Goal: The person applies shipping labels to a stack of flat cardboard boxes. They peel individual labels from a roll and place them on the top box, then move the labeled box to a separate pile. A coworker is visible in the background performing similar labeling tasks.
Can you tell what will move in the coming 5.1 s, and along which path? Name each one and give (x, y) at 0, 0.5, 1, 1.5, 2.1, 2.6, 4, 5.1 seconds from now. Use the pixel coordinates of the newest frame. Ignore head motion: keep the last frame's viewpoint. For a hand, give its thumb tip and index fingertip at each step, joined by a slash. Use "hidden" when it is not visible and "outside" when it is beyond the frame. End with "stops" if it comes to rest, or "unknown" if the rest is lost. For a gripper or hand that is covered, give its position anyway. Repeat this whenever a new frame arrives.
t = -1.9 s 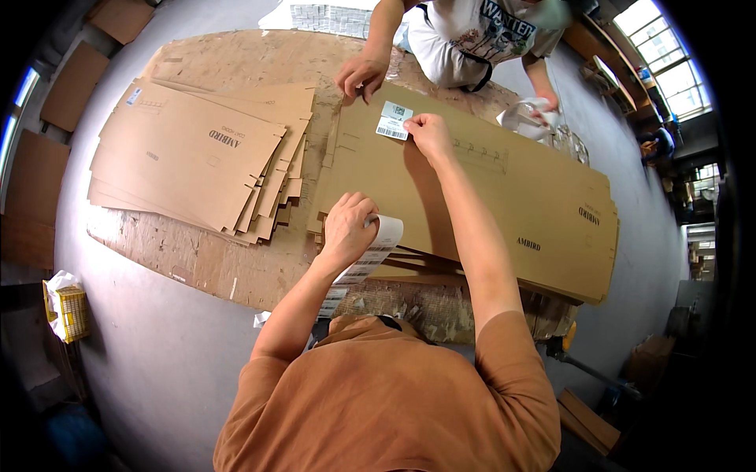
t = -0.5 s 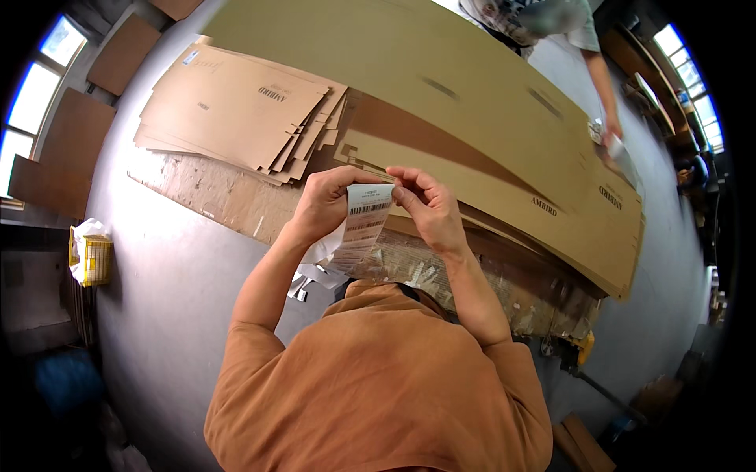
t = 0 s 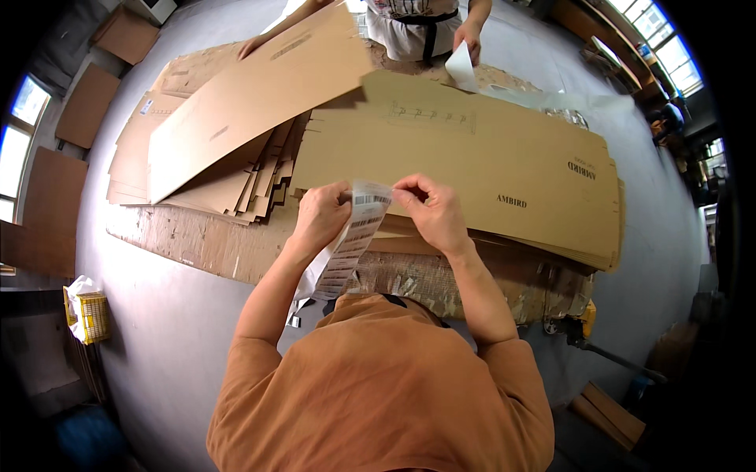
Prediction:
long white strip of barcode labels: (350, 244) (355, 234) (358, 229) (356, 236) (349, 247) (353, 245) (417, 255) (253, 300)
flat AMBIRD cardboard box: (463, 163) (463, 163) (463, 163) (463, 163) (489, 168) (466, 156) (485, 159) (197, 132)
white barcode label: (372, 196) (368, 108) (365, 113) (367, 111) (374, 109) (362, 110) (368, 115) (130, 123)
left hand: (351, 202)/(351, 198) (355, 195)/(358, 191) (359, 193)/(357, 190) (356, 192)/(356, 188) (347, 188)/(347, 186) (352, 189)/(347, 184) (423, 228)/(433, 224) (219, 286)/(218, 267)
right hand: (399, 192)/(399, 188) (386, 106)/(385, 108) (379, 108)/(381, 109) (400, 134)/(405, 117) (597, 243)/(608, 246) (607, 238)/(610, 247) (649, 225)/(646, 226) (289, 149)/(299, 139)

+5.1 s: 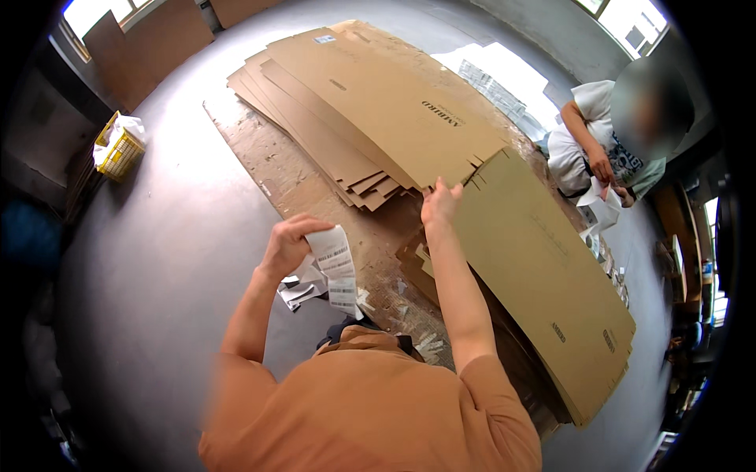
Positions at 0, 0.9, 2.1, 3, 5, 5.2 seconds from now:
long white strip of barcode labels: (337, 271) (437, 278) (444, 270) (426, 271) (458, 283) (463, 285)
flat AMBIRD cardboard box: (376, 100) (377, 116) (377, 116) (377, 116) (377, 116) hidden
white barcode label: (324, 40) (337, 49) (337, 49) (337, 49) hidden hidden
white barcode label: hidden (449, 242) (490, 205) (312, 47) stops
white barcode label: hidden hidden hidden (463, 253) (547, 213) (524, 200)
left hand: (312, 236)/(329, 222) (477, 248)/(475, 238) (481, 241)/(470, 234) (445, 233)/(441, 228) (470, 268)/(476, 269) (469, 271)/(475, 271)
right hand: (441, 178)/(451, 177) (494, 264)/(500, 249) (513, 201)/(512, 204) (470, 259)/(478, 240) (550, 223)/(548, 223) (530, 204)/(527, 205)

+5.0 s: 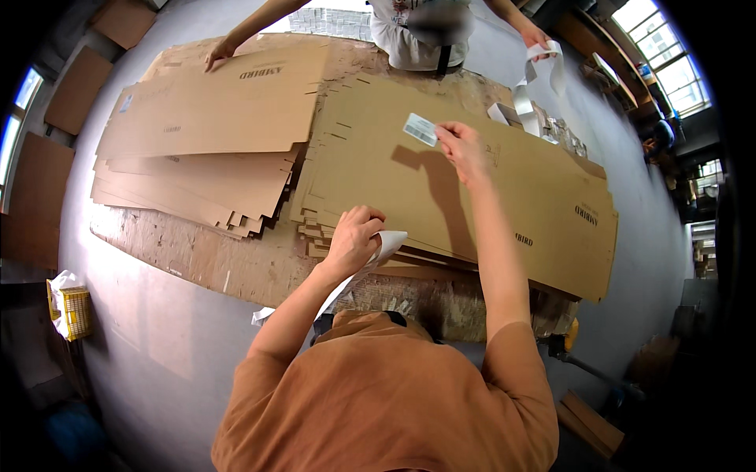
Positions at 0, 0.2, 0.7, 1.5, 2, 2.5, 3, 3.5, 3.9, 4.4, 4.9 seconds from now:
long white strip of barcode labels: (371, 257) (378, 254) (383, 251) (348, 263) (363, 271) (363, 270) (401, 269) (231, 287) (215, 328) (273, 303) (341, 272)
flat AMBIRD cardboard box: (470, 183) (470, 183) (470, 183) (470, 183) (508, 200) (505, 193) (505, 204) (286, 107) (186, 129) (187, 147) (187, 147)
white barcode label: (421, 129) (392, 124) (386, 120) (384, 123) (387, 122) (418, 134) (426, 144) (107, 100) (115, 116) (121, 126) (121, 126)
white barcode label: hidden hidden hidden hidden hidden hidden hidden hidden hidden (263, 273) (362, 239)
left hand: (374, 234)/(380, 231) (376, 237)/(381, 233) (377, 240)/(382, 234) (356, 223)/(355, 219) (361, 225)/(369, 215) (365, 221)/(368, 209) (415, 240)/(425, 229) (188, 248)/(187, 229) (188, 322)/(185, 311) (265, 254)/(265, 245) (361, 226)/(362, 216)
right hand: (437, 130)/(435, 131) (406, 120)/(405, 122) (400, 117)/(401, 119) (383, 212)/(379, 186) (561, 237)/(573, 236) (598, 275)/(603, 283) (655, 308)/(650, 302) (484, 201)/(490, 185) (264, 158)/(272, 150) (280, 265)/(273, 242) (380, 226)/(382, 220)

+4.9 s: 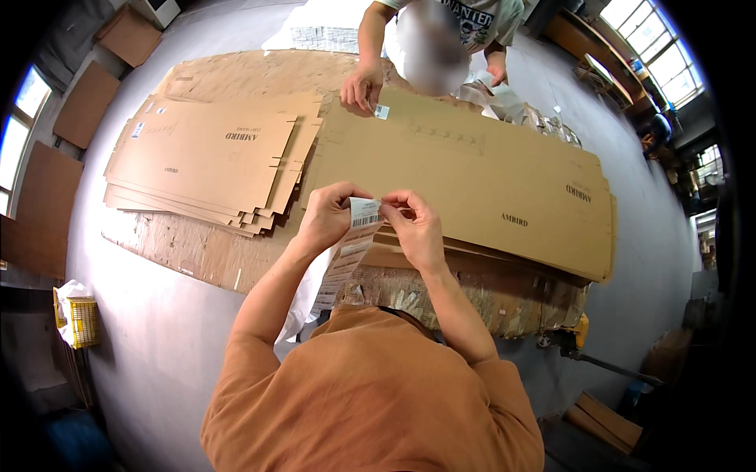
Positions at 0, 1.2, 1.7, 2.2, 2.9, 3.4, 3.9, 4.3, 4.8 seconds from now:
long white strip of barcode labels: (348, 251) (356, 235) (344, 242) (338, 279) (366, 271) (365, 253) (366, 246) (369, 226) (377, 233)
white barcode label: (366, 214) (380, 138) (152, 114) stops
white barcode label: hidden hidden hidden (348, 243) (464, 208) (444, 139) (384, 126) stops
left hand: (366, 208)/(366, 200) (353, 197)/(353, 195) (340, 201)/(338, 203) (351, 238)/(348, 225) (368, 227)/(367, 226) (375, 204)/(372, 203) (377, 195)/(376, 195) (381, 152)/(383, 148) (384, 172)/(388, 171)
right hand: (383, 206)/(384, 201) (383, 125)/(387, 126) (371, 185)/(370, 167) (363, 242)/(359, 223) (478, 209)/(474, 208) (455, 142)/(451, 144) (396, 126)/(396, 128) (392, 125)/(398, 127) (429, 148)/(435, 148)

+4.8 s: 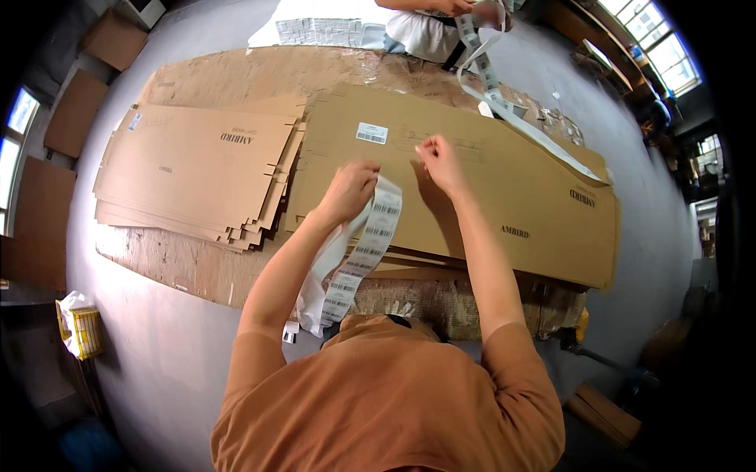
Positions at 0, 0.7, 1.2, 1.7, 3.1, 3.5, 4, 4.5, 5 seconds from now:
long white strip of barcode labels: (367, 248) (373, 277) (381, 275) (387, 265) (386, 263) (389, 264) (416, 270) (283, 256) (231, 335)
flat AMBIRD cardboard box: (463, 183) (484, 187) (460, 178) (462, 173) (461, 178) (465, 181) (483, 197) (350, 147) (191, 140)
white barcode label: (372, 133) (383, 139) (370, 135) (368, 134) (366, 131) (365, 129) (376, 138) (185, 77) (130, 127)
left hand: (372, 182)/(377, 180) (375, 222)/(373, 222) (393, 218)/(384, 213) (391, 214)/(381, 212) (392, 211)/(382, 206) (390, 212)/(382, 208) (425, 240)/(433, 238) (229, 192)/(240, 185) (192, 316)/(193, 304)
right hand: (420, 151)/(427, 150) (588, 262)/(599, 265) (601, 250)/(610, 260) (604, 248)/(604, 259) (603, 248)/(606, 258) (602, 248)/(604, 259) (650, 284)/(647, 275) (519, 250)/(520, 229) (251, 183)/(257, 176)

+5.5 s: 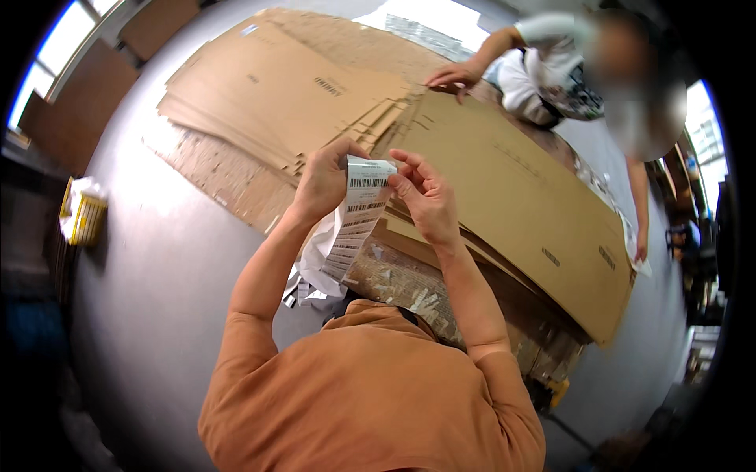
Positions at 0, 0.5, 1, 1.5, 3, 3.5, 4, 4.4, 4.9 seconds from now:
long white strip of barcode labels: (356, 224) (411, 231) (408, 226) (412, 224) (406, 236) (421, 257) (422, 252) (430, 246) (478, 265)
white barcode label: (370, 175) (468, 190) (466, 121) (458, 127) (460, 129) (479, 138) (482, 140) (468, 133) (464, 125)
left hand: (365, 169)/(364, 163) (437, 190)/(435, 183) (429, 186)/(423, 182) (428, 186)/(423, 181) (430, 194)/(428, 192) (441, 211)/(445, 209) (439, 209)/(444, 200) (446, 208)/(450, 200) (495, 244)/(501, 247)
right hand: (391, 179)/(392, 155) (473, 194)/(474, 191) (470, 127)/(469, 127) (461, 131)/(461, 131) (541, 248)/(544, 245) (603, 301)/(612, 305) (610, 293)/(616, 300) (627, 291)/(625, 293) (644, 314)/(642, 316)

